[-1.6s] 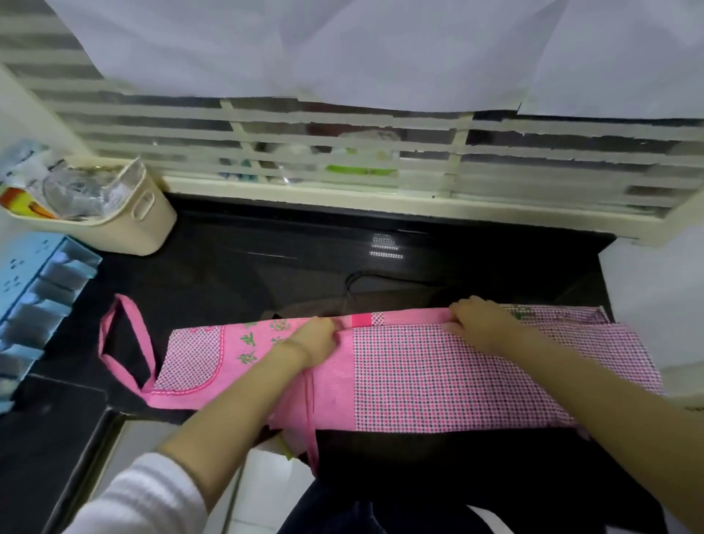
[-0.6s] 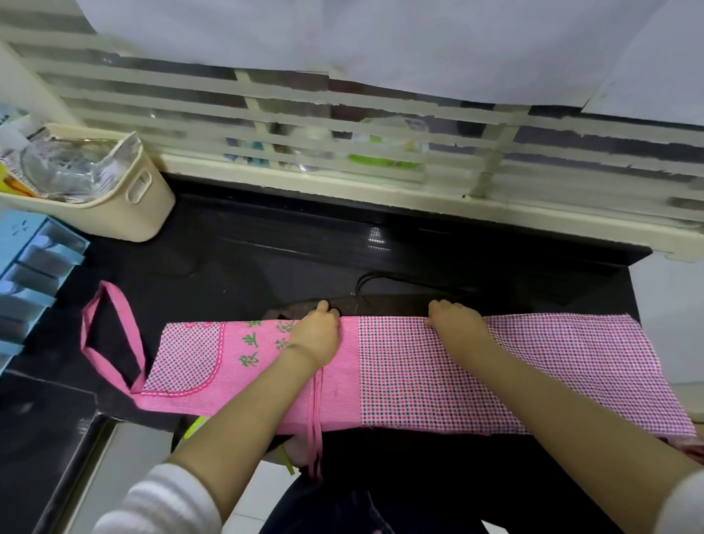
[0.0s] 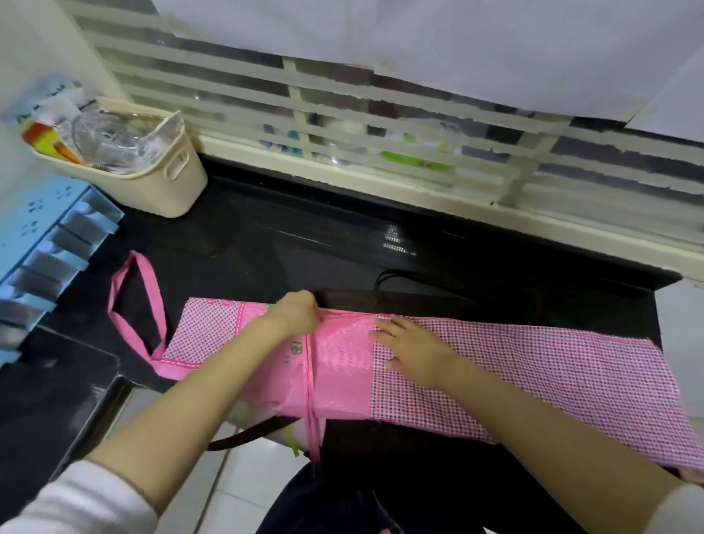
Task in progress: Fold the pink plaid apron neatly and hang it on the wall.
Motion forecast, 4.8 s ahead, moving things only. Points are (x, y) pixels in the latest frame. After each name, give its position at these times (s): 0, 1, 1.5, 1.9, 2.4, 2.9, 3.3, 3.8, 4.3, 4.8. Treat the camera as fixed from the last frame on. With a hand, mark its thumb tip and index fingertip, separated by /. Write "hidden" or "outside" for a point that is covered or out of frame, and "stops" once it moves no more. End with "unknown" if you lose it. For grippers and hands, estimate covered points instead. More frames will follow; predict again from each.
pink plaid apron: (407, 372) (407, 375) (397, 376) (404, 371) (399, 366) (394, 369) (405, 367) (412, 376) (427, 381) (455, 389)
left hand: (310, 320)/(312, 320) (315, 345)/(307, 349) (289, 352)/(281, 346) (362, 346)/(369, 323) (368, 362)/(371, 338) (359, 368)/(362, 344) (383, 372)/(390, 348) (527, 424)/(515, 381) (531, 412)/(522, 376) (575, 438)/(560, 396)
right hand: (383, 356)/(365, 321) (392, 360)/(366, 323) (386, 351)/(373, 317) (403, 328)/(402, 309) (406, 314)/(405, 302) (434, 406)/(417, 348) (440, 388)/(433, 340) (602, 443)/(604, 393) (626, 395)/(632, 405) (681, 409)/(657, 377)

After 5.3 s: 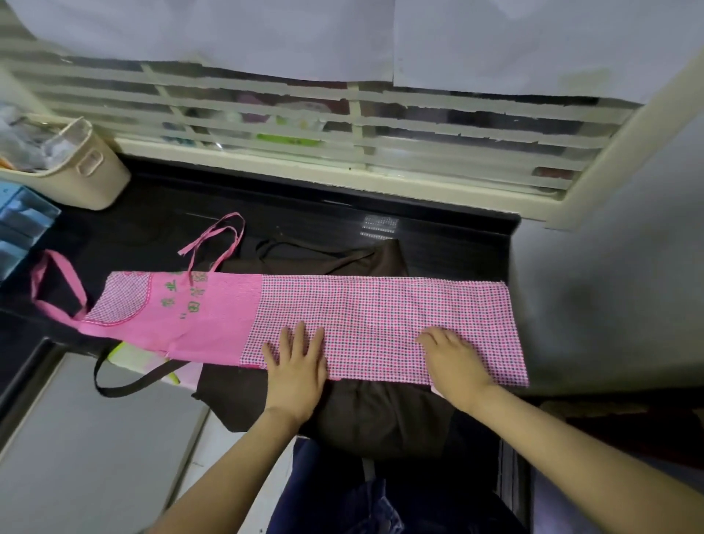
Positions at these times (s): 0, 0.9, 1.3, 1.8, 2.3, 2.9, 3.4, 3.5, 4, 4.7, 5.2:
pink plaid apron: (303, 323) (288, 326) (282, 326) (278, 332) (281, 326) (269, 328) (269, 321) (267, 321) (273, 326) (296, 334) (304, 335)
left hand: (324, 353)/(318, 330) (223, 267)/(223, 261) (201, 248)/(202, 259) (170, 323)/(163, 326) (152, 413)/(134, 412) (203, 333)/(207, 335) (201, 331)/(201, 338) (202, 329)/(201, 336) (183, 335)/(183, 331) (222, 342)/(222, 305) (367, 357)/(365, 327)
right hand: (428, 356)/(413, 326) (276, 307)/(250, 280) (271, 313)/(252, 283) (272, 312)/(253, 283) (265, 304)/(253, 286) (216, 290)/(200, 287) (219, 239)/(229, 253) (225, 237)/(225, 246) (229, 298)/(202, 273) (307, 334)/(278, 305) (461, 349)/(459, 313)

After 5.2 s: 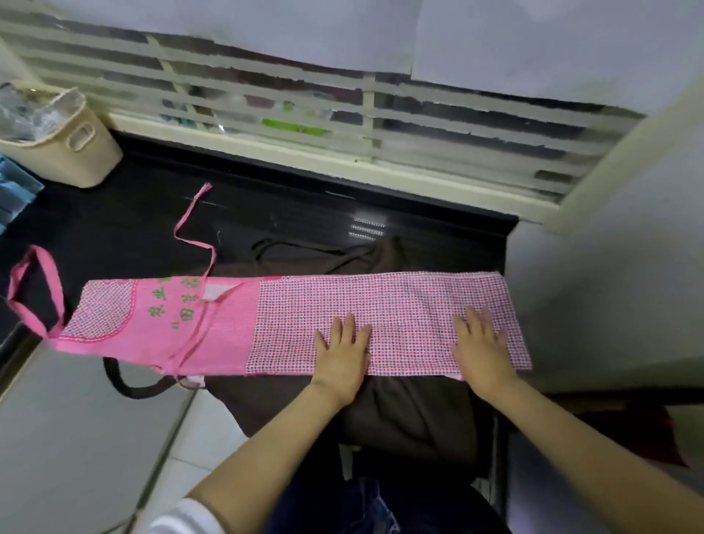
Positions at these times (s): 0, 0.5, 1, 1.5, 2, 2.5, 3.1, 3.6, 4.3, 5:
pink plaid apron: (303, 325) (300, 327) (272, 328) (243, 325) (290, 295) (330, 272) (279, 283) (275, 283) (334, 274) (372, 264)
left hand: (367, 349)/(365, 319) (420, 376)/(422, 334) (400, 286)/(394, 310) (299, 315)/(289, 325) (342, 283)/(335, 295) (408, 250)/(413, 254) (255, 272)/(251, 284) (244, 270)/(244, 278) (307, 266)/(304, 273) (341, 243)/(338, 260)
right hand: (458, 343)/(456, 308) (491, 341)/(500, 323) (394, 327)/(397, 305) (384, 314)/(394, 308) (427, 273)/(426, 273) (450, 261)/(450, 237) (324, 278)/(340, 242) (341, 302)/(367, 259) (444, 254)/(455, 260) (405, 266)/(402, 237)

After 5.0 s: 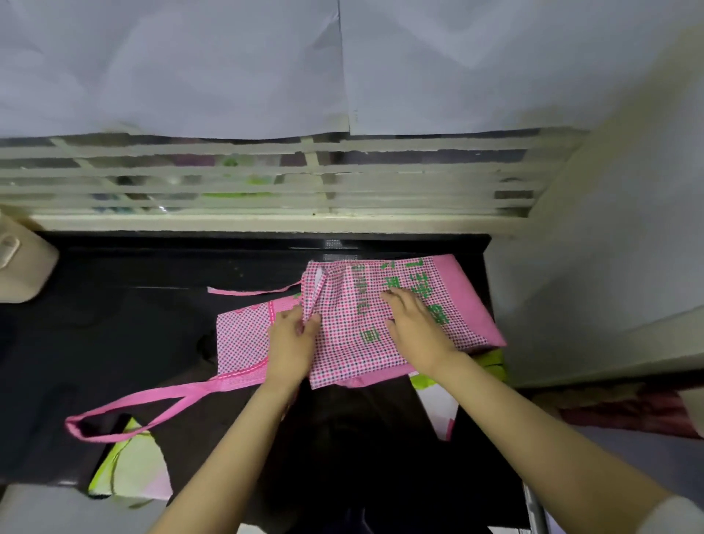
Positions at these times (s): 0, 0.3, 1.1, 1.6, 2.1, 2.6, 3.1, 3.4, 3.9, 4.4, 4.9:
pink plaid apron: (357, 325) (335, 335) (319, 345) (318, 345) (324, 346) (323, 347) (351, 366) (358, 374) stops
left hand: (320, 312)/(321, 329) (261, 339)/(264, 349) (224, 365)/(219, 372) (267, 357)/(266, 339) (313, 368)/(304, 333) (377, 406)/(362, 369) (381, 440)/(396, 392) (378, 445)/(396, 398) (297, 423)/(290, 413) (282, 470)/(278, 482) (306, 451)/(300, 417)
right hand: (392, 317)/(382, 286) (343, 337)/(341, 304) (330, 359)/(317, 325) (326, 362)/(313, 329) (411, 333)/(412, 298) (422, 323)/(434, 296) (445, 412)/(452, 395) (411, 408)/(387, 379) (394, 414)/(362, 386) (394, 414)/(361, 385) (399, 374)/(386, 339)

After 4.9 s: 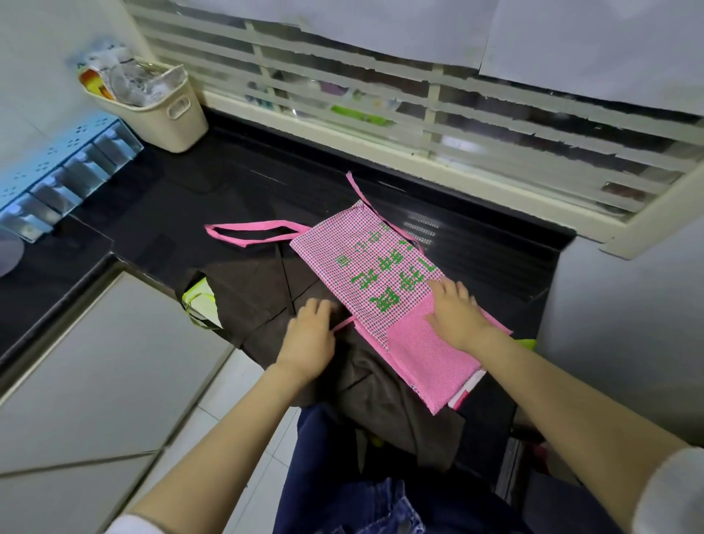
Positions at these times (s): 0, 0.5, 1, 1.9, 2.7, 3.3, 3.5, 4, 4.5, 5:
pink plaid apron: (394, 297) (390, 331) (389, 327) (416, 303) (409, 308) (401, 280) (396, 281) (395, 295) (388, 286) (372, 271)
left hand: (328, 327)/(334, 304) (376, 339)/(384, 306) (376, 339)/(385, 305) (396, 310)/(413, 280) (382, 372)/(405, 351) (362, 310)/(382, 312) (355, 300)/(364, 312) (352, 306)/(349, 318) (343, 298)/(344, 303) (336, 275)/(328, 268)
right hand: (429, 313)/(430, 281) (445, 323)/(445, 317) (421, 273)/(434, 262) (511, 291)/(511, 286) (452, 385)/(430, 318) (465, 332)/(450, 318) (445, 312)/(440, 305) (438, 314)/(449, 331) (430, 289)/(425, 290) (412, 265)/(411, 271)

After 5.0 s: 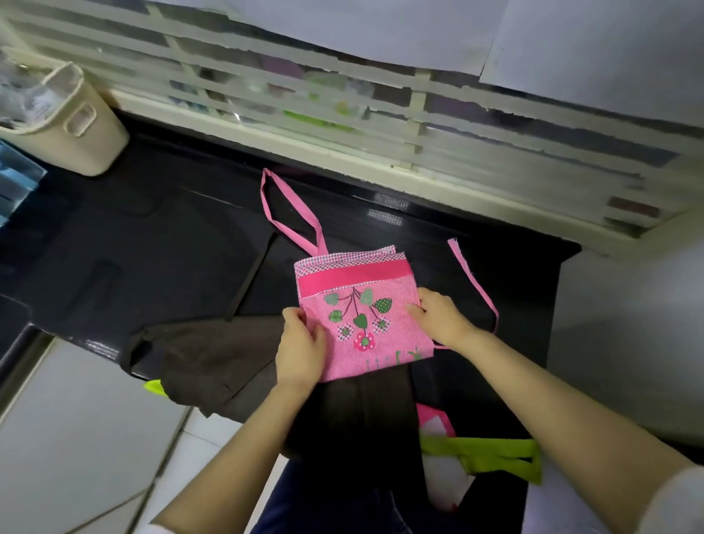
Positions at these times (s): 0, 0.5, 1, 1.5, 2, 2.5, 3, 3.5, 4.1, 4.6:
pink plaid apron: (361, 315) (350, 316) (353, 318) (354, 318) (356, 314) (364, 312) (383, 272) (407, 280) (403, 292) (398, 328)
dark brown apron: (324, 402) (324, 402) (324, 402) (324, 402) (324, 402) (296, 384) (302, 362) (301, 341) (290, 330) (288, 329)
white apron with lime-green straps: (445, 454) (445, 454) (445, 454) (445, 454) (445, 454) (438, 451) (442, 416) (445, 374) (431, 375) (142, 323)
left hand: (321, 326)/(309, 320) (365, 300)/(370, 269) (367, 303)/(369, 270) (368, 302)/(371, 270) (357, 304)/(366, 278) (318, 388)/(303, 334) (335, 349)/(327, 290) (330, 298)/(323, 251) (328, 341)/(329, 272) (304, 309)/(321, 278)
right hand: (406, 303)/(404, 306) (388, 275)/(401, 258) (365, 251)/(382, 238) (369, 247)/(367, 253) (363, 294)/(356, 275) (381, 328)/(405, 274) (416, 273)/(417, 235) (436, 300)/(425, 271) (436, 311)/(416, 280) (447, 340)/(447, 294)

